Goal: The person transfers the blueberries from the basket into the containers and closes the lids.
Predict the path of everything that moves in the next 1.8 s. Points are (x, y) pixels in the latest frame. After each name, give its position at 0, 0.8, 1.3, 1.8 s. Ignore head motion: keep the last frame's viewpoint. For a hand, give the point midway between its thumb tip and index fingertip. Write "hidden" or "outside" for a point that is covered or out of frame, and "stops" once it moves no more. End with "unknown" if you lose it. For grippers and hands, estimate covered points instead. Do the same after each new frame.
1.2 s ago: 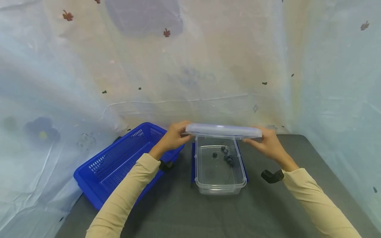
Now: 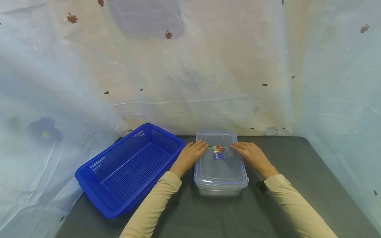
left hand: (201, 149) (193, 158) (196, 164) unknown
right hand: (234, 150) (239, 155) (239, 163) unknown

